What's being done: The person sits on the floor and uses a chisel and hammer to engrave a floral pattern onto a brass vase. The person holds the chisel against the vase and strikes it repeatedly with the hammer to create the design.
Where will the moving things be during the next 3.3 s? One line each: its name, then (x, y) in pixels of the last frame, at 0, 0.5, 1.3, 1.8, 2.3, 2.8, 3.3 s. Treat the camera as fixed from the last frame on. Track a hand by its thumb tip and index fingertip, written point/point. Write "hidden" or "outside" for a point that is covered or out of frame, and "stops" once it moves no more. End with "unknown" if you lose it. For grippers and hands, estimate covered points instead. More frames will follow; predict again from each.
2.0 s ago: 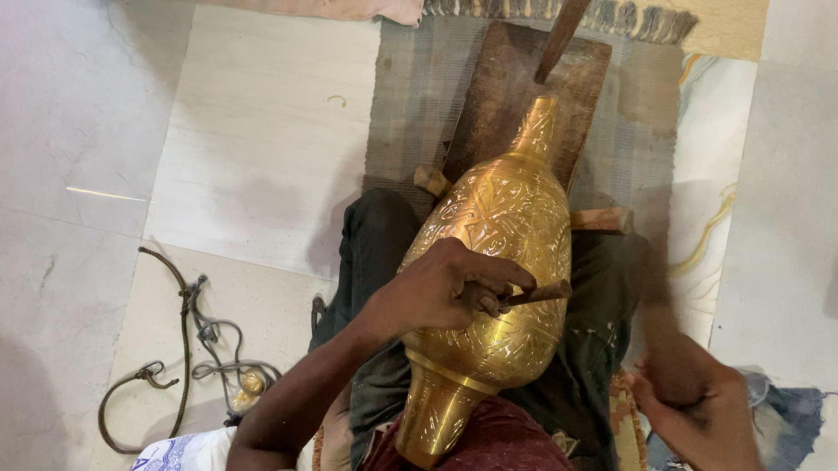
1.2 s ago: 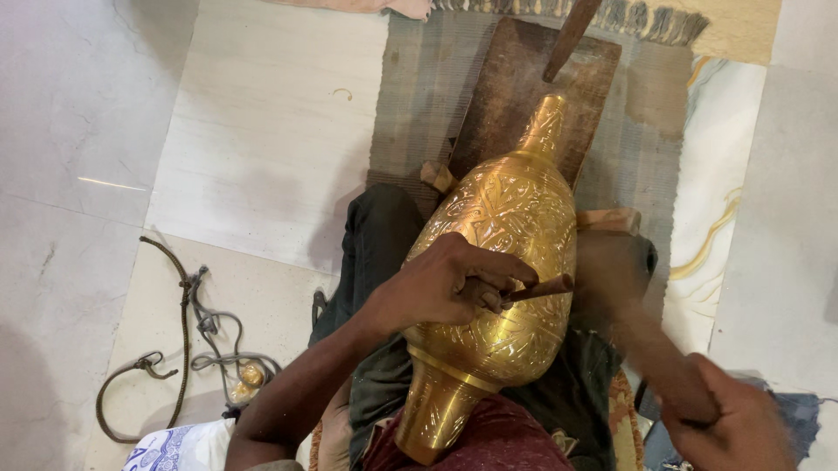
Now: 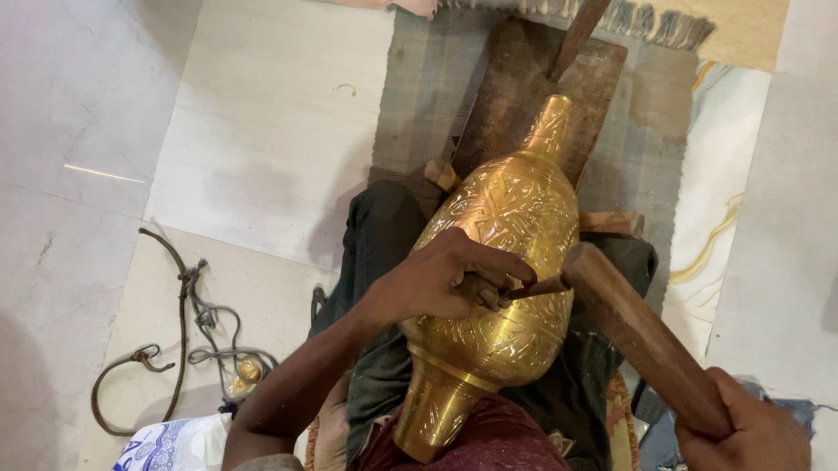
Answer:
small metal chisel: (537, 288) (538, 290) (536, 284) (537, 288) (536, 287) (513, 226) (573, 317)
wooden mallet stick: (647, 339) (672, 338) (662, 333) (706, 327) (693, 340) (641, 339) (668, 375)
left hand: (479, 309)/(531, 270) (480, 300)/(533, 270) (470, 294)/(531, 265) (475, 295)/(535, 270) (471, 291)/(530, 267) (494, 263)/(513, 214) (506, 332)/(576, 305)
right hand: (670, 417)/(681, 392) (673, 413)/(687, 374) (687, 413)/(703, 380) (682, 410)/(696, 379) (682, 413)/(693, 391) (613, 400)/(631, 381) (592, 424)/(608, 415)

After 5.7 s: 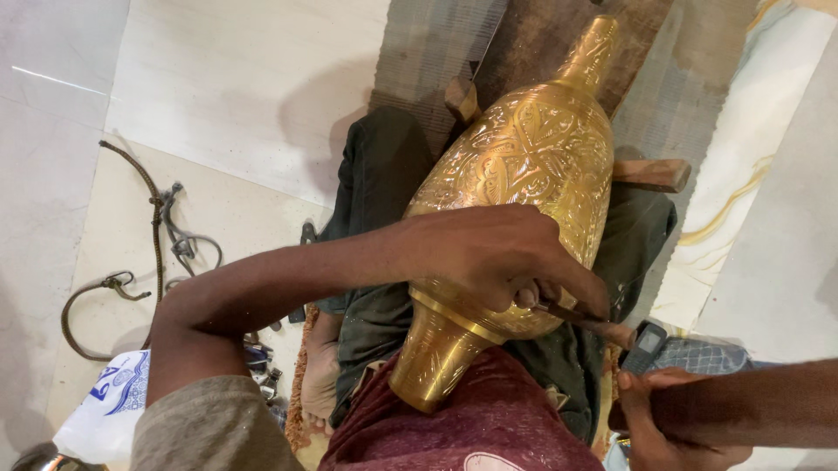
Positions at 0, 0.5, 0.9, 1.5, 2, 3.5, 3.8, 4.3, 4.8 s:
wooden mallet stick: (753, 406) (693, 340) (740, 374) (744, 399) (687, 350) (747, 399) (658, 358) (754, 434) (746, 432)
left hand: (548, 316)/(615, 313) (532, 288)/(610, 318) (527, 293)/(600, 321) (529, 297)/(604, 318) (527, 297)/(593, 317) (540, 306)/(606, 328) (523, 298)/(590, 320) (528, 299)/(579, 319) (525, 299)/(587, 320)
right hand: (623, 435)/(638, 422) (632, 376)/(639, 388) (619, 381)/(643, 388) (613, 388)/(633, 382) (611, 383)/(634, 381) (622, 386)/(639, 391) (618, 388)/(640, 399) (621, 391)/(641, 399) (618, 397)/(637, 402)

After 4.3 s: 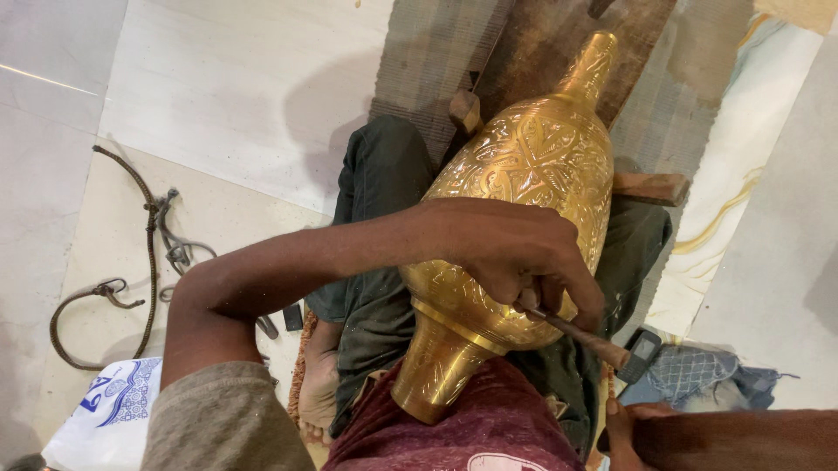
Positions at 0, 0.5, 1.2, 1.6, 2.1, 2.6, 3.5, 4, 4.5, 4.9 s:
small metal chisel: (580, 335) (580, 332) (578, 330) (579, 325) (577, 316) stops
wooden mallet stick: (746, 440) (737, 437) (663, 386) (678, 401) (741, 446) (655, 386) (719, 454) (732, 446) (721, 452) (733, 446)
left hand: (529, 309)/(580, 329) (526, 309)/(588, 331) (531, 301)/(591, 326) (528, 305)/(587, 322) (527, 298)/(592, 310) (525, 299)/(583, 311) (518, 288)/(589, 304) (526, 295)/(591, 309) (514, 289)/(585, 304) (526, 292)/(595, 308)
right hand: (616, 397)/(636, 405) (613, 403)/(631, 408) (617, 405)/(634, 409) (615, 410)/(631, 412) (621, 412)/(636, 416) (623, 407)/(627, 401) (630, 406)/(648, 400) (625, 404)/(633, 408) (620, 410)/(654, 397) (625, 391)/(642, 397)

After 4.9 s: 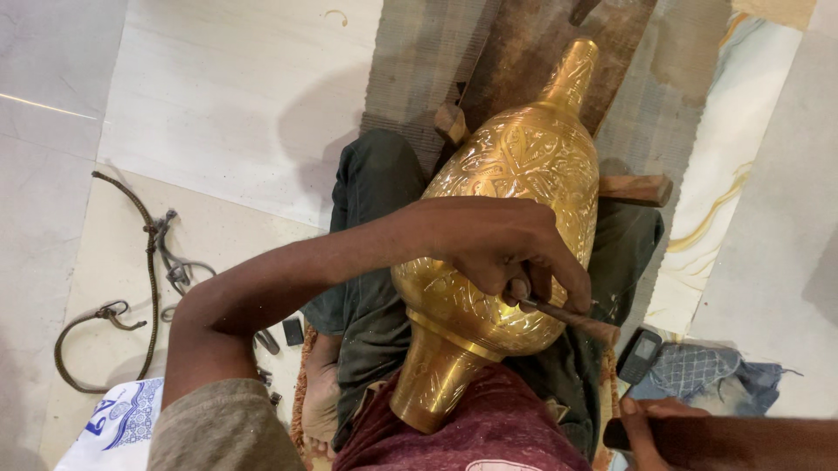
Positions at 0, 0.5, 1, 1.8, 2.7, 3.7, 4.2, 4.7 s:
small metal chisel: (570, 318) (567, 318) (571, 301) (567, 292) (569, 295) (570, 291) stops
wooden mallet stick: (740, 444) (725, 442) (681, 366) (621, 328) (738, 380) (708, 347) (716, 349) (752, 398)
left hand: (521, 298)/(588, 311) (508, 295)/(581, 302) (506, 290)/(575, 290) (510, 281)/(572, 284) (521, 289)/(580, 290) (516, 290)/(565, 286) (518, 290)/(567, 284) (514, 288)/(570, 276)
right hand: (628, 392)/(646, 397) (629, 397)/(635, 401) (608, 400)/(626, 395) (588, 391)/(616, 374) (627, 395)/(646, 390) (650, 386)/(663, 389) (655, 387)/(676, 377) (653, 383)/(673, 379)

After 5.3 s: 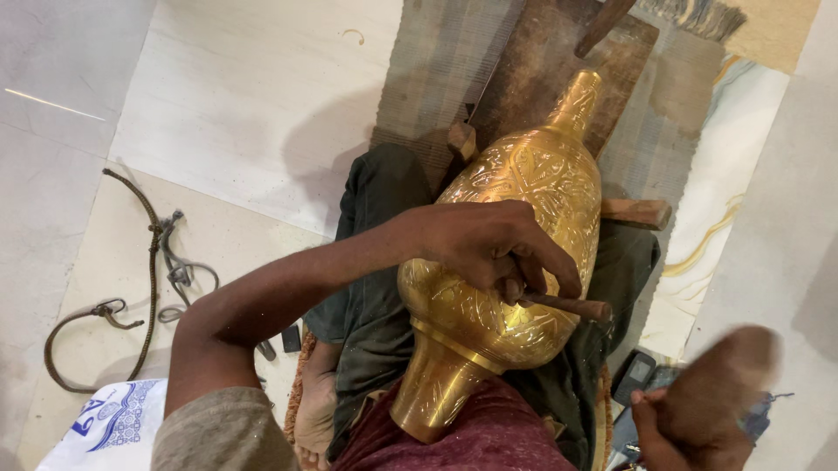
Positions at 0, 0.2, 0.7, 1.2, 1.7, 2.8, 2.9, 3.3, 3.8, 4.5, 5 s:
small metal chisel: (566, 304) (567, 298) (565, 296) (568, 299) (569, 306) (325, 221) (331, 212) (399, 154) (419, 149) (366, 116) (309, 209)
wooden mallet stick: (717, 383) (753, 388) (679, 369) (755, 429) (671, 369) (600, 324) (602, 323) (597, 324) (592, 322) (584, 337) (617, 320)
left hand: (509, 298)/(576, 297) (517, 299)/(576, 287) (502, 290)/(566, 291) (507, 293)/(579, 287) (508, 279)/(575, 299) (347, 237)/(327, 218) (358, 231)/(339, 211) (428, 134)/(433, 141) (440, 141)/(440, 138) (413, 117)/(378, 123) (341, 231)/(324, 223)
right hand: (646, 406)/(670, 381) (650, 415)/(668, 391) (661, 422)/(678, 389) (644, 393)/(649, 405) (666, 409)/(686, 397) (555, 334)/(550, 330) (557, 336)/(557, 322) (534, 340)/(542, 330) (536, 323)/(541, 307) (524, 341)/(531, 329) (558, 339)/(560, 340)

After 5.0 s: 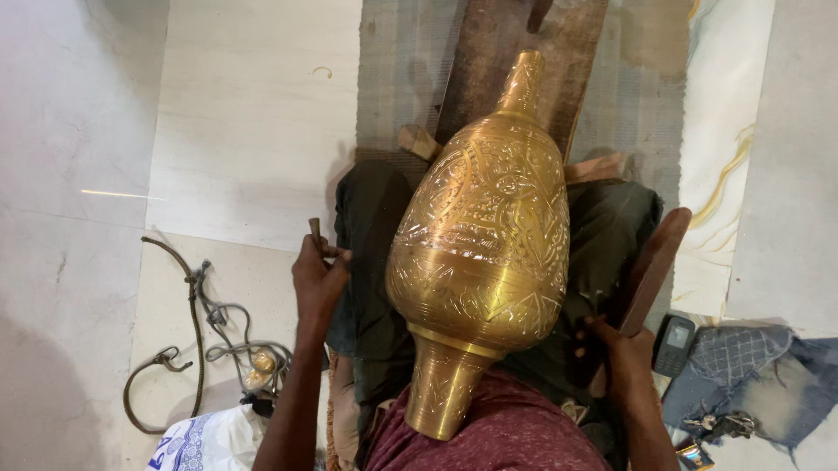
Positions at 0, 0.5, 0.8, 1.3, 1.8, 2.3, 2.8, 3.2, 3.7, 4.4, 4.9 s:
small metal chisel: (317, 237) (443, 253) (488, 249) (536, 289) (561, 327) stops
wooden mallet stick: (647, 288) (631, 310) (629, 318) (653, 302) (731, 338) (816, 422) (823, 424) (830, 424) (796, 397) outside (775, 371)
left hand: (349, 251)/(334, 247) (457, 295)/(453, 275) (475, 285)/(494, 222) (492, 316)/(528, 269) (530, 339)/(573, 315) (538, 341)/(578, 312) (537, 339)/(569, 317) (535, 342)/(568, 321) (533, 340)/(562, 320) stops
right hand: (588, 319)/(591, 319) (571, 353)/(594, 341) (582, 360)/(607, 343) (600, 356)/(614, 346) (654, 381)/(680, 380) (709, 375)/(727, 397) (714, 376)/(728, 395) (731, 379)/(750, 377) (727, 381)/(752, 376) (723, 379)/(737, 387) (754, 403)/(776, 430)

